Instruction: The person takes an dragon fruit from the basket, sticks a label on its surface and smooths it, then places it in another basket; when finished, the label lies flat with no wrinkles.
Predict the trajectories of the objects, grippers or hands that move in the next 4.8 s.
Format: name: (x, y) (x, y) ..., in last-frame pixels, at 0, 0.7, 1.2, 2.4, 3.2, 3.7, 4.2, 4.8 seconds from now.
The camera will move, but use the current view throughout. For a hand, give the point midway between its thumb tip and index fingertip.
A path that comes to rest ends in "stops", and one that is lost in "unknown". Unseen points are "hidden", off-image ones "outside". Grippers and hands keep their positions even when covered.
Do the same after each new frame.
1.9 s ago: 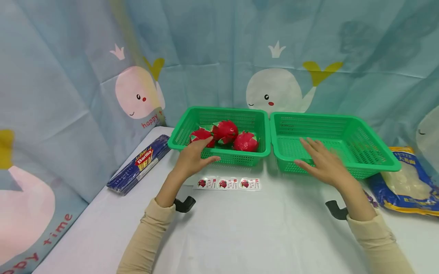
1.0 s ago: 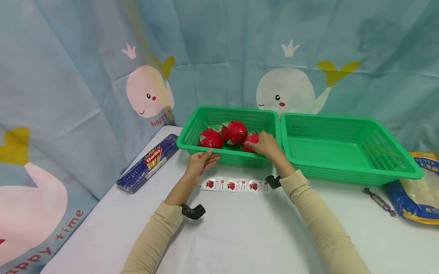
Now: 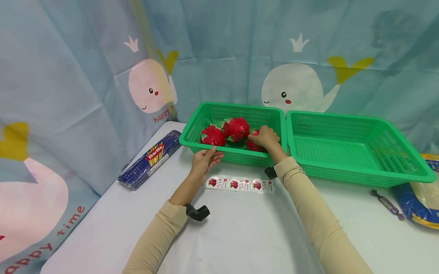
red dragon fruit: (256, 141) (257, 139) (266, 128) (250, 204) stops
white label backing strip: (237, 184) (237, 184) (237, 184) (237, 184) (235, 182) (241, 179) (255, 176) (277, 172)
dragon fruit sticker label: (216, 182) (216, 182) (216, 182) (216, 182) (216, 182) (221, 179) (234, 174) (252, 172)
dragon fruit sticker label: (239, 184) (239, 184) (239, 184) (239, 184) (239, 184) (244, 179) (259, 176) hidden
left hand: (212, 148) (212, 149) (212, 148) (211, 147) (225, 155) (228, 164) (227, 170) (246, 165)
right hand: (250, 137) (251, 130) (261, 118) (241, 198) (264, 182) (270, 177) (285, 176) (255, 165)

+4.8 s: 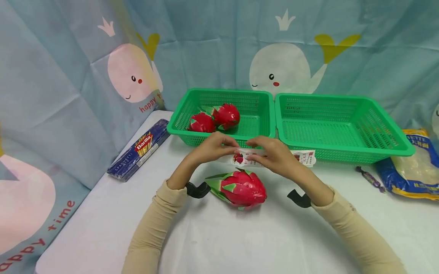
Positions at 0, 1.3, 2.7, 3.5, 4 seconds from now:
white label backing strip: (266, 158) (248, 163) stops
dragon fruit sticker label: (242, 158) (256, 156) (252, 187) stops
left hand: (235, 152) (224, 150) (240, 184) (242, 190) (245, 189)
right hand: (244, 151) (255, 151) (254, 177) (255, 186) (254, 192)

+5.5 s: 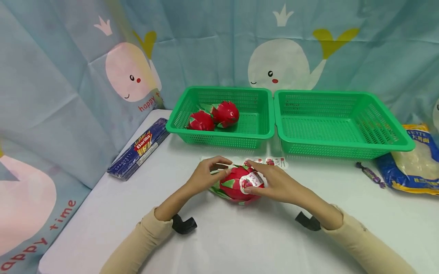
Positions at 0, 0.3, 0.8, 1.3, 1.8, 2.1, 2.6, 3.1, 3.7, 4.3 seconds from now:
red dragon fruit: (239, 183) (239, 184) (239, 185) (258, 161) (341, 111) (354, 123) (356, 129) (351, 131) (356, 132) (356, 132)
dragon fruit sticker label: (251, 182) (248, 188) (249, 191) (273, 172) (345, 122) (358, 133) (360, 136) (376, 131) (366, 131) (366, 131)
left hand: (226, 167) (207, 138) (199, 134) stops
right hand: (242, 177) (226, 178) (225, 183) (246, 156) (339, 100) (354, 113) (356, 121) (336, 108) (238, 104) (218, 103)

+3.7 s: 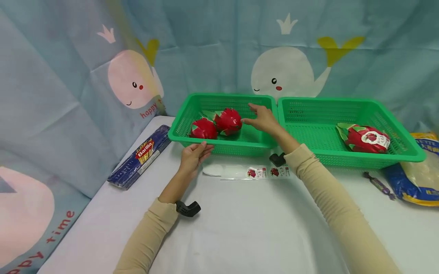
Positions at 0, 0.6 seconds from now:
right hand: (242, 111) (221, 110)

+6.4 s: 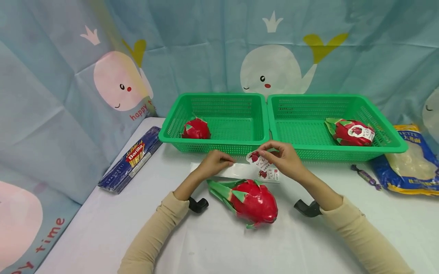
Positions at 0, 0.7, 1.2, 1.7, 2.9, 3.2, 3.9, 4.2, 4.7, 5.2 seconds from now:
dragon fruit sticker label: (259, 158) (256, 166) (265, 198) (265, 200) (264, 198) (263, 197) (264, 200) (264, 203) (262, 204) (261, 212)
left hand: (230, 164) (246, 162) (251, 197) (246, 203) (260, 217) (260, 215) (258, 220) (255, 216) (224, 171) (188, 146)
right hand: (255, 154) (250, 161) (268, 191) (265, 193) (267, 207) (265, 207) (266, 212) (265, 210) (244, 195) (234, 195)

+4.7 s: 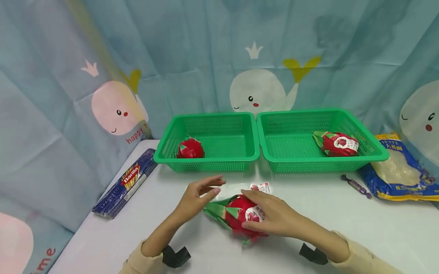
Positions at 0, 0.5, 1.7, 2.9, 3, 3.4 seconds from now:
red dragon fruit: (243, 216) (243, 218) (261, 190) (309, 142) stops
dragon fruit sticker label: (254, 215) (255, 224) (277, 200) (314, 150) stops
left hand: (217, 185) (182, 163) stops
right hand: (238, 209) (229, 210) (254, 178) (309, 134) stops

